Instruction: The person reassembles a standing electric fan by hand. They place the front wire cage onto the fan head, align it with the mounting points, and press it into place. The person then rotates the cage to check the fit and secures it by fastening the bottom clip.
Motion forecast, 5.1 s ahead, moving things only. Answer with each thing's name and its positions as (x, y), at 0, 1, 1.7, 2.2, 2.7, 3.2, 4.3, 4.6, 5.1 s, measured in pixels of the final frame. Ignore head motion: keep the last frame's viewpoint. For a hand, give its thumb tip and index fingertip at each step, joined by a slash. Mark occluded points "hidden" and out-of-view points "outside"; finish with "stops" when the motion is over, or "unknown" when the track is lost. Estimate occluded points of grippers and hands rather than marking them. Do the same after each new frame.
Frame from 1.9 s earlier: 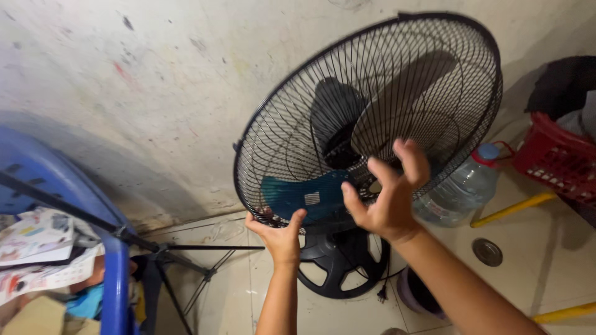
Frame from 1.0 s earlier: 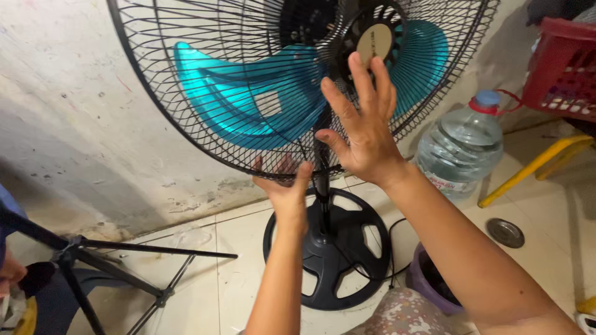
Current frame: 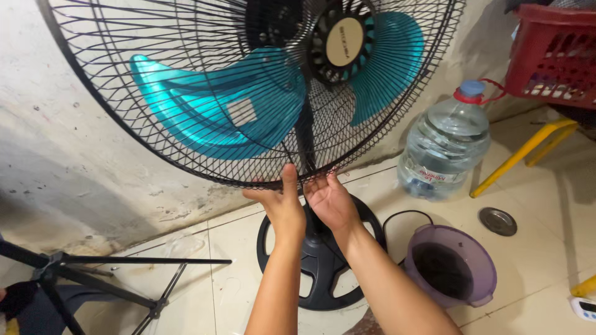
black wire front fan cage: (293, 51) (286, 52) (263, 39) (240, 45) (237, 55) (241, 66) (270, 88) (229, 73) (238, 89)
black standing fan with blue blades: (304, 116) (301, 119) (295, 114) (292, 123) (299, 137) (295, 142) (289, 150) (288, 155) (296, 161)
left hand: (288, 168)/(250, 178) (269, 173)/(244, 179) (235, 162)/(228, 161) (200, 145)/(216, 138) (234, 154)/(253, 139) (268, 173)/(306, 153) (257, 171)/(312, 163) (267, 173)/(305, 149) (265, 186)/(305, 172)
right hand: (331, 170)/(323, 167) (437, 113)/(406, 108) (407, 126)/(410, 118) (359, 159)/(385, 152) (339, 178)/(369, 173) (346, 181)/(380, 171) (344, 193)/(392, 167) (385, 189)/(380, 167) (378, 186)/(370, 186)

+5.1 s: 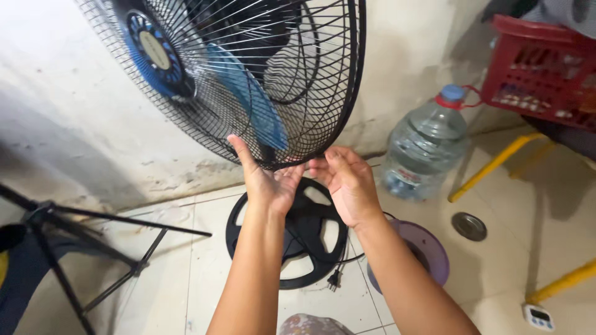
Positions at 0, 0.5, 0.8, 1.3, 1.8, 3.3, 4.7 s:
black wire front fan cage: (210, 51) (207, 55) (204, 39) outside outside outside (207, 0)
black standing fan with blue blades: (263, 126) (260, 130) (259, 122) (261, 89) (258, 68) (266, 83) (263, 91)
left hand: (229, 143)/(278, 142) (228, 142)/(278, 143) (233, 144)/(279, 148) (214, 125)/(249, 129) (221, 111)/(248, 120) (205, 120)/(244, 126) (213, 135)/(246, 140)
right hand: (335, 156)/(329, 156) (340, 154)/(327, 148) (340, 124)/(348, 119) (360, 98)/(380, 84) (301, 10)/outside (398, 58)/(396, 46) (289, 87)/(321, 25)

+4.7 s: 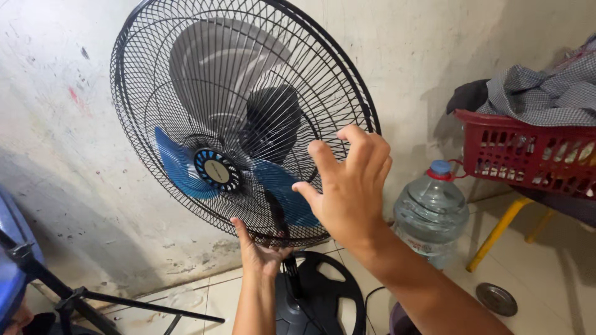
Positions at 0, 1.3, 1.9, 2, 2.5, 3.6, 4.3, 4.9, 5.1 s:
black wire front fan cage: (235, 130) (232, 126) (237, 132) (239, 131) (241, 137) (237, 146) (162, 85) (158, 74) (154, 68)
black standing fan with blue blades: (275, 186) (275, 184) (273, 188) (271, 190) (273, 197) (230, 168) (151, 98) (149, 87) (136, 83)
left hand: (234, 223)/(260, 225) (227, 213)/(251, 224) (220, 216)/(245, 211) (221, 211)/(243, 211) (204, 214)/(213, 220) (185, 229)/(210, 214) (129, 100)/(92, 102) (174, 101)/(152, 15) (162, 91)/(96, 62)
right hand: (294, 186)/(312, 149) (364, 120)/(350, 102) (368, 130)/(348, 115) (372, 129)/(350, 115) (375, 129)/(354, 120) (145, 50)/outside (139, 58)/outside (160, 70)/outside (158, 71)/(184, 1)

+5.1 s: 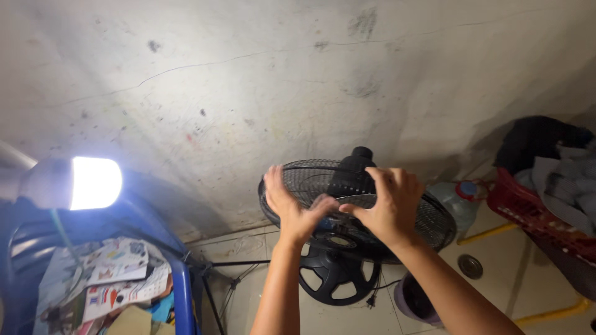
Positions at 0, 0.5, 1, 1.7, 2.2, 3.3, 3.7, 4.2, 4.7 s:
black wire front fan cage: (352, 221) (356, 219) (351, 216) (354, 218) (359, 215) (368, 200) (373, 188) (369, 199) (357, 191)
black standing fan with blue blades: (345, 234) (340, 232) (334, 231) (337, 232) (329, 236) (338, 231) (346, 223) (355, 224) (351, 217)
left hand: (331, 204)/(278, 171) (267, 197)/(266, 190) (305, 227)/(259, 201) (304, 229)/(259, 205) (311, 229)/(264, 205) (300, 237)/(272, 224) (309, 236)/(275, 222) (311, 219)/(277, 211) (305, 238)/(288, 226)
right hand: (342, 207)/(369, 170) (354, 208)/(380, 165) (356, 208)/(375, 164) (350, 211)/(368, 161) (315, 224)/(283, 177) (318, 202)/(288, 184) (320, 215)/(304, 207) (369, 256)/(383, 260) (372, 239)/(366, 237)

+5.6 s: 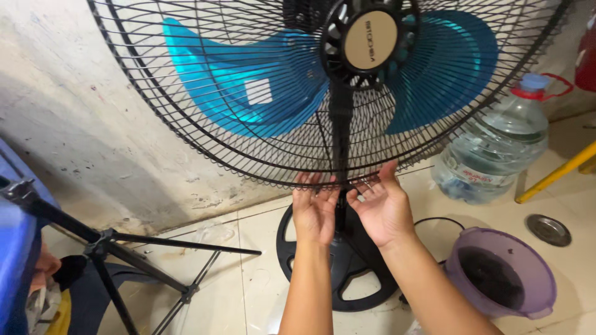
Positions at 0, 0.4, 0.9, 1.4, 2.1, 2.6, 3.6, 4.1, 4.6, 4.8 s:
black wire front fan cage: (345, 51) (348, 58) (341, 51) (334, 58) (329, 55) (330, 56) (325, 55) (337, 52) (355, 53) (350, 52)
black standing fan with blue blades: (341, 112) (346, 115) (343, 108) (344, 112) (343, 111) (342, 111) (342, 114) (343, 114) (351, 116) (353, 117)
left hand: (308, 182)/(307, 171) (318, 181)/(315, 172) (321, 182)/(317, 176) (321, 177)/(316, 170) (337, 155)/(311, 156) (313, 155)/(295, 160) (316, 162)/(294, 164) (325, 162)/(290, 160) (319, 170)/(300, 168) (312, 175)/(295, 172)
right hand: (393, 165)/(373, 162) (397, 168)/(375, 163) (394, 165)/(380, 160) (385, 169)/(386, 169) (378, 159)/(372, 159) (368, 182)/(364, 178) (388, 172)/(349, 160) (381, 160)/(359, 144) (420, 168)/(377, 163) (425, 171)/(386, 165)

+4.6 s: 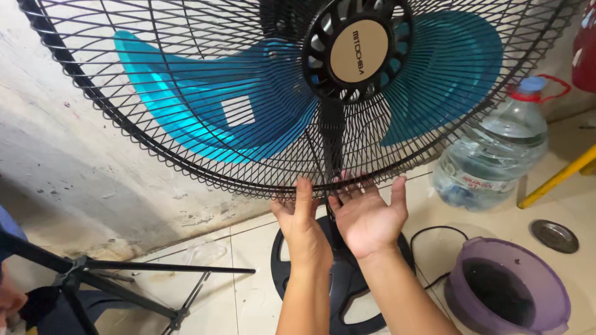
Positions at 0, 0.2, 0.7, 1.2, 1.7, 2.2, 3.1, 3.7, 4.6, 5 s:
black wire front fan cage: (331, 61) (325, 60) (291, 63) (277, 58) (291, 67) (322, 109) (252, 79) (263, 36) outside outside
black standing fan with blue blades: (331, 126) (333, 126) (319, 135) (322, 127) (317, 136) (324, 167) (317, 162) (336, 142) (332, 101) (395, 113)
left hand: (299, 185)/(283, 182) (292, 191)/(278, 185) (295, 190)/(297, 181) (268, 180)/(290, 167) (345, 182)/(396, 157) (327, 195)/(380, 163) (317, 208)/(347, 174) (321, 208)/(339, 185) (287, 187)/(289, 184) unknown
right hand: (406, 176)/(362, 173) (411, 179)/(372, 174) (449, 134)/(440, 134) (427, 168)/(439, 167) (431, 168)/(443, 159) (405, 180)/(425, 170) (448, 172)/(426, 173) (539, 154)/(588, 63) (527, 45)/outside (539, 42)/outside

